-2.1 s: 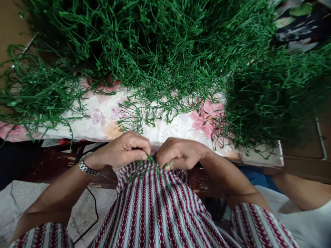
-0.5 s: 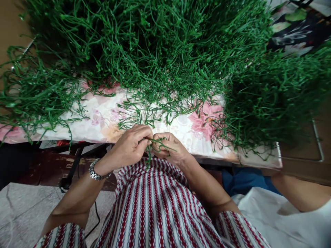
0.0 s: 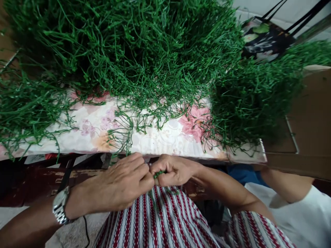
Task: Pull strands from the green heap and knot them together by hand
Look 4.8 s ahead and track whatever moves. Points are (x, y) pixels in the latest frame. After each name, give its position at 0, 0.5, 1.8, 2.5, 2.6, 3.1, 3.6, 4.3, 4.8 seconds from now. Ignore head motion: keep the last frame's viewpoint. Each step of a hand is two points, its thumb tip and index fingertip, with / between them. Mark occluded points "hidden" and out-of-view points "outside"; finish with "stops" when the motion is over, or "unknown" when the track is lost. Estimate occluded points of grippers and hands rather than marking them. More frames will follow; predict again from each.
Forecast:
branched green stem: (157, 180) (131, 164) (138, 139) (140, 147) (140, 147) (143, 151) (140, 146) (135, 140) (138, 143)
left hand: (136, 179)/(143, 186) (114, 156)/(133, 156) (136, 138)/(137, 139) (141, 151)/(141, 152) (143, 154)/(139, 155) (141, 153)/(131, 157) (137, 148)/(133, 154) (135, 140)/(133, 141) (140, 142)/(138, 139)
right hand: (159, 181)/(163, 185) (247, 133)/(243, 141) (141, 144)/(139, 140) (141, 151)/(143, 148) (143, 149)/(144, 147) (144, 152)/(146, 155) (151, 143)/(152, 146) (136, 147)/(134, 141) (143, 143)/(141, 142)

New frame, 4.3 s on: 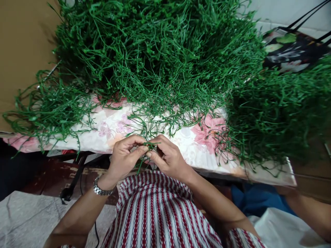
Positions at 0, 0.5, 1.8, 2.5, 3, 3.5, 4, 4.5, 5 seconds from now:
branched green stem: (148, 147) (151, 149) (156, 175) (147, 150) (146, 147) (147, 148) (147, 148) (152, 149) (157, 157)
left hand: (148, 147)/(146, 147) (153, 149)/(151, 146) (152, 176)/(142, 180) (147, 146)/(143, 149) (148, 145)/(146, 146) (147, 146)/(144, 149) (147, 144)/(145, 148) (149, 149)/(147, 152) (150, 154)/(149, 159)
right hand: (149, 153)/(147, 148) (156, 150)/(154, 149) (160, 170)/(162, 175) (146, 154)/(147, 152) (149, 152)/(150, 155) (151, 151)/(149, 154) (150, 151)/(147, 150) (148, 156)/(149, 157) (154, 164)/(161, 166)

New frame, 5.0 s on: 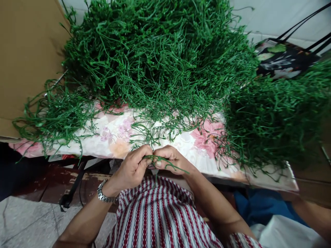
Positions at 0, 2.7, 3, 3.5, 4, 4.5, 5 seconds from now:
branched green stem: (157, 161) (58, 134) hidden hidden hidden hidden hidden
bunch of thin green sprigs: (144, 134) (121, 154) (106, 154) (142, 151) (155, 153) (160, 159) (160, 158)
left hand: (150, 157)/(149, 163) (77, 161)/(81, 162) unknown
right hand: (155, 167)/(161, 170) (139, 143)/(128, 135) (129, 140)/(131, 140) (160, 149)/(167, 157) (164, 172)/(162, 149) (165, 162)/(160, 157) (170, 152)/(167, 151)

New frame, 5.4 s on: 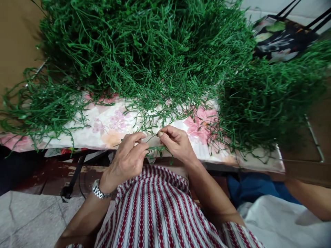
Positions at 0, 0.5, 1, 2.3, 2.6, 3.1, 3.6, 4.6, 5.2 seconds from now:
bunch of thin green sprigs: (154, 149) (151, 150) (152, 150) (149, 147) (150, 147) (150, 145) (153, 146) (150, 139) (152, 138)
left hand: (143, 149)/(149, 148) (141, 150)/(146, 153) (148, 152)/(151, 151) (148, 149)/(149, 150) (145, 150)/(144, 160) (145, 144)/(149, 148) (147, 146)/(151, 150) (144, 139)/(153, 137) (146, 139)/(157, 128)
right hand: (159, 134)/(159, 138) (164, 147)/(158, 146) (161, 146)/(158, 147) (154, 146)/(151, 147) (157, 149)/(155, 153) (156, 144)/(154, 142) (154, 146)/(156, 148) (171, 128)/(174, 132) (157, 142)/(155, 136)

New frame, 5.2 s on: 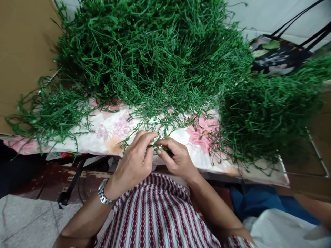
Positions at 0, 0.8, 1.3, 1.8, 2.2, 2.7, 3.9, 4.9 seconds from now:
bunch of thin green sprigs: (154, 147) (152, 148) (155, 152) (153, 157) (152, 166) (154, 148) (160, 162) (153, 157)
left hand: (148, 147)/(159, 137) (138, 138)/(140, 136) (154, 152)/(158, 151) (152, 156)/(151, 160) (150, 160)/(147, 168) (154, 150)/(150, 151) (152, 163)/(149, 168) (152, 156)/(155, 157)
right hand: (159, 150)/(157, 145) (162, 149)/(159, 150) (159, 153)/(159, 152) (156, 158)/(158, 157) (158, 167)/(161, 169) (157, 150)/(155, 149) (158, 166)/(163, 170) (305, 118)/(316, 109)

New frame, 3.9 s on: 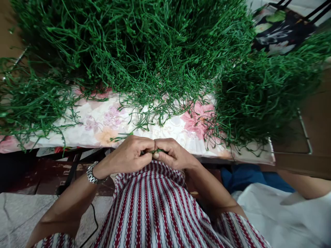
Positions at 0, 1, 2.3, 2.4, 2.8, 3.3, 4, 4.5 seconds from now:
bunch of thin green sprigs: (155, 150) (148, 146) (150, 140) (150, 141) (152, 139) (150, 140) (151, 143) (151, 145)
left hand: (147, 152)/(145, 157) (147, 145)/(149, 146) (140, 141)/(147, 137) (140, 139)/(146, 139) (142, 138)/(147, 142) (143, 138)/(145, 144) (143, 142)/(146, 148) (144, 144)/(147, 148)
right hand: (154, 155)/(158, 158) (305, 97)/(318, 86) (159, 136)/(151, 137) (161, 136)/(152, 136) (160, 135)/(157, 131) (152, 142)/(150, 138) (151, 147)/(151, 143) (149, 145)/(152, 145)

